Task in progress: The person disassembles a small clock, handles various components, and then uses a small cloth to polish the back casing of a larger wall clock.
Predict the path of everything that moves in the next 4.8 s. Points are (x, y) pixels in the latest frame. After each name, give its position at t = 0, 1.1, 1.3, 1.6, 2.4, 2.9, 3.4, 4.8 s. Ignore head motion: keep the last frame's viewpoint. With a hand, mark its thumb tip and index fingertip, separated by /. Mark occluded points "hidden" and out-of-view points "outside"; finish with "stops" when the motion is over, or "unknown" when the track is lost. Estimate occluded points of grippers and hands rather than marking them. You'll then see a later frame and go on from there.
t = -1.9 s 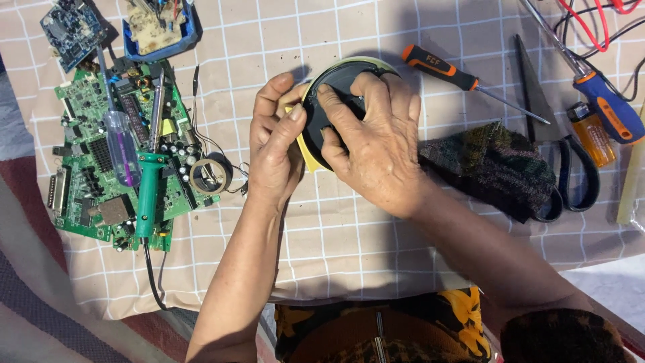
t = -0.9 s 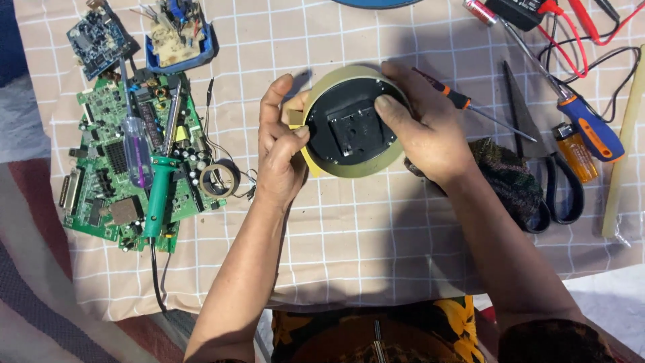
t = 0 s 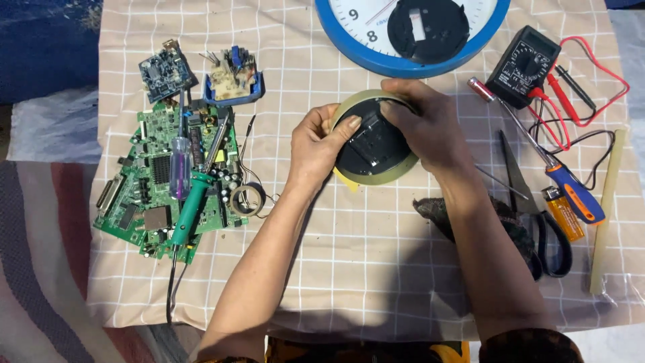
small yellow-green round clock: (375, 137) (380, 143) (378, 143) (351, 112) (352, 116) stops
left hand: (361, 120)/(345, 108) (358, 122)/(352, 107) (355, 121)/(349, 108) (311, 104)/(323, 96) (314, 109)/(311, 102) (318, 109)/(317, 104) (322, 111)/(318, 103) (329, 114)/(325, 101)
right hand: (382, 100)/(383, 81) (391, 107)/(389, 99) (388, 108)/(387, 98) (418, 85)/(432, 101) (386, 122)/(384, 89) (384, 118)/(382, 89) (392, 114)/(385, 95) (360, 136)/(362, 97)

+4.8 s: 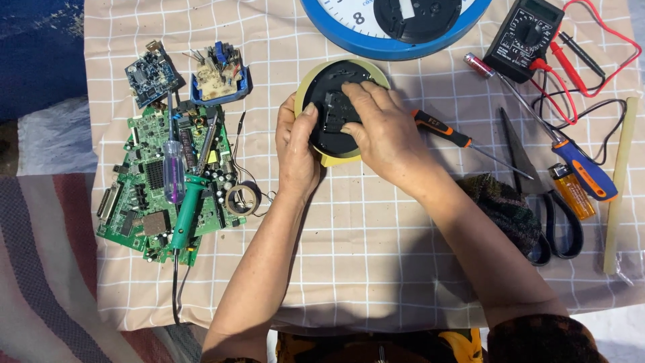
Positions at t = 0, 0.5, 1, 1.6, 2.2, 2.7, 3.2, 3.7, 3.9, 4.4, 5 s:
small yellow-green round clock: (342, 107) (342, 106) (346, 110) (351, 113) (350, 114) (348, 118) (349, 123) (340, 111) (341, 112) (324, 103) (357, 133)
dark patterned cloth: (499, 209) (499, 209) (499, 209) (499, 209) (499, 209) (499, 209) (499, 209) (499, 209) (499, 209) (499, 209) (449, 188)
left hand: (312, 106)/(307, 93) (301, 112)/(306, 107) (316, 115)/(311, 94) (322, 114)/(311, 92) (319, 117)/(315, 93) (320, 116)/(315, 97) (321, 117)/(319, 102) (311, 112)/(306, 99) (312, 112)/(307, 99) (297, 110)/(291, 115) (326, 130)/(325, 100)
right hand: (346, 126)/(345, 86) (391, 82)/(392, 90) (379, 105)/(368, 72) (385, 108)/(379, 75) (383, 109)/(380, 76) (383, 115)/(374, 90) (381, 113)/(374, 97) (369, 124)/(355, 95) (372, 121)/(361, 95) (449, 107)/(454, 108) (462, 193)/(453, 178)

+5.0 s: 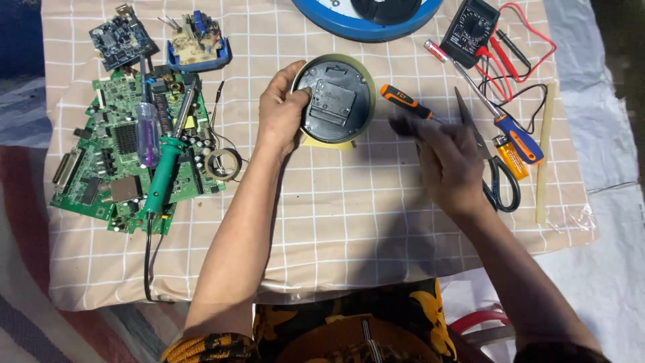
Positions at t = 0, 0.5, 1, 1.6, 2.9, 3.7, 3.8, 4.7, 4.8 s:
dark patterned cloth: (418, 131) (360, 79) (371, 151) (362, 151) (318, 103) (315, 105) (318, 107) (367, 139) (386, 143)
left hand: (306, 94)/(305, 66) (300, 97)/(303, 66) (299, 98)/(299, 68) (299, 99)/(300, 67) (301, 97)/(302, 67) (301, 86)/(303, 67) (301, 82)/(302, 66) (290, 69)/(300, 66) (290, 69)/(301, 66)
right hand: (427, 140)/(421, 126) (355, 94)/(361, 85) (364, 140)/(346, 131) (372, 119)/(366, 127) (328, 81)/(312, 71) (319, 77)/(318, 76) (317, 83)/(326, 90) (373, 149)/(353, 141) (407, 146)/(389, 135)

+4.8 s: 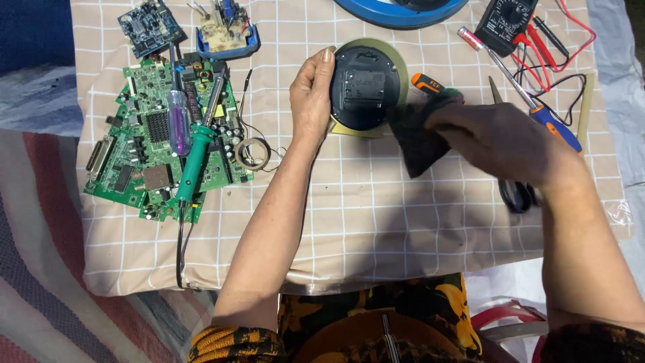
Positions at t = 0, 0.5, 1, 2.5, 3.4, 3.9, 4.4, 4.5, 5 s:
small yellow-green round clock: (367, 86) (370, 85) (370, 85) (368, 79) (358, 76) (363, 78) (335, 61) (314, 57) (384, 121)
dark patterned cloth: (421, 133) (458, 169) (465, 154) (465, 154) (465, 154) (465, 154) (465, 154) (465, 154) (495, 143)
left hand: (328, 54)/(337, 52) (331, 56)/(337, 51) (333, 59)/(337, 51) (331, 60)/(330, 52) (321, 55)/(319, 51) (328, 56)/(327, 52) (290, 42)/(296, 44) (265, 46)/(272, 39) (341, 103)/(342, 98)
right hand: (450, 135)/(429, 124) (427, 105)/(443, 103) (347, 101)/(357, 62) (394, 150)/(398, 142) (378, 236)/(379, 230) (440, 201)/(452, 188) (536, 166)/(537, 166) (492, 168)/(494, 161) (449, 148)/(445, 149)

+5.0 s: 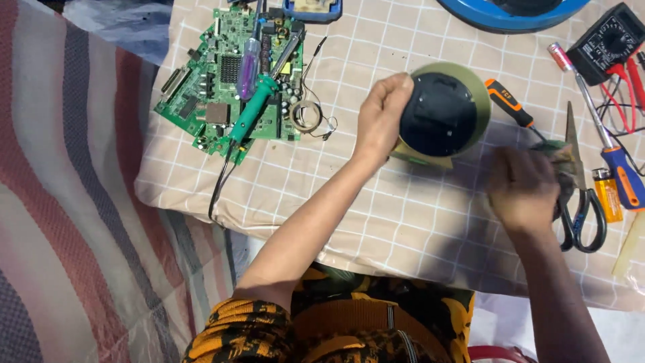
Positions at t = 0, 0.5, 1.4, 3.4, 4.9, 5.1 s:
small yellow-green round clock: (443, 112) (431, 117) (420, 118) stops
dark patterned cloth: (554, 166) (560, 162) (574, 164) (575, 179) stops
black round back cover with barcode sticker: hidden hidden hidden hidden (440, 107) (475, 95)
left hand: (407, 83)/(408, 80) (404, 90)/(399, 84) (396, 101)/(387, 89) (381, 143)/(383, 129) (428, 67)/(432, 55) (377, 62)/(380, 58)
right hand: (502, 159)/(496, 160) (552, 172)/(547, 159) (546, 170)/(545, 161) (549, 7)/(558, 38) (482, 97)/(480, 84) (491, 102)/(486, 115)

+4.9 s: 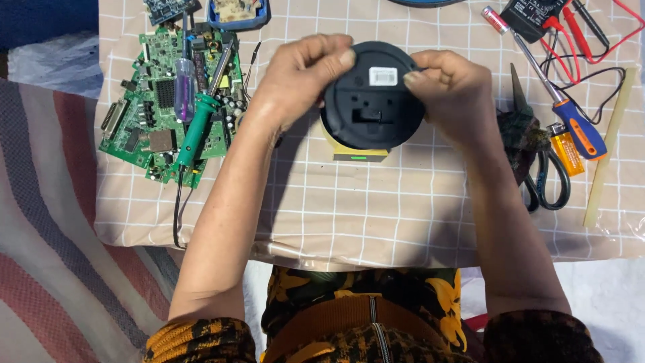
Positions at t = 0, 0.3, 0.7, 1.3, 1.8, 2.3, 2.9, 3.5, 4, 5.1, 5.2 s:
small yellow-green round clock: (361, 119) (361, 119) (361, 119) (361, 119) (363, 116) (364, 115) (369, 114) (371, 120) (360, 127) (370, 32) (368, 27)
black round back cover with barcode sticker: (373, 96) (404, 77) (378, 91) (365, 103) (365, 106) (365, 106) (371, 106) (371, 115) (360, 135) (370, 28) (369, 24)
left hand: (348, 59)/(353, 46) (302, 62)/(306, 56) (310, 86)/(315, 85) (325, 99)/(324, 94) (328, 102)/(324, 92) (329, 102)/(326, 93) (348, 102)/(337, 86) (352, 117)/(340, 89) (360, 119)/(346, 84) (351, 40)/(336, 31) (351, 36)/(336, 29)
right hand: (411, 78)/(408, 65) (421, 82)/(419, 95) (407, 79)/(404, 80) (400, 87)/(397, 84) (399, 92)/(398, 89) (397, 92)/(396, 92) (407, 91)/(399, 91) (398, 105)/(401, 111) (379, 124)/(385, 105) (382, 48)/(384, 28) (380, 43)/(382, 22)

